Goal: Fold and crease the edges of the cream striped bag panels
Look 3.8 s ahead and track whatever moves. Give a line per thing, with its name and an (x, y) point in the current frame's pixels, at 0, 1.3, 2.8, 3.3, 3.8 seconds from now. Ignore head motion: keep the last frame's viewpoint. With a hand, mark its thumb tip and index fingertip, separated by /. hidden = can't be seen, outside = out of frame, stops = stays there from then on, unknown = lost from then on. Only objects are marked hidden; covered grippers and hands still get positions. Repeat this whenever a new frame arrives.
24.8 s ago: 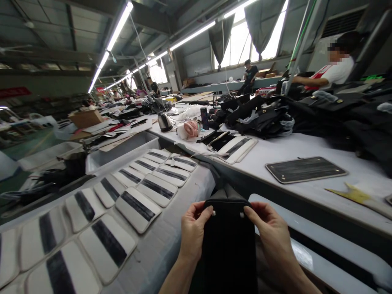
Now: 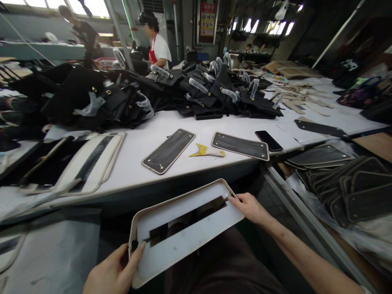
white slotted bag panel: (186, 225) (202, 220) (196, 212) stops
left hand: (141, 248)/(139, 254) (148, 256)/(144, 256) unknown
right hand: (228, 198)/(235, 210) (226, 210)/(231, 204) (286, 200)/(281, 206) (229, 172)/(229, 171) (133, 180)/(132, 180)

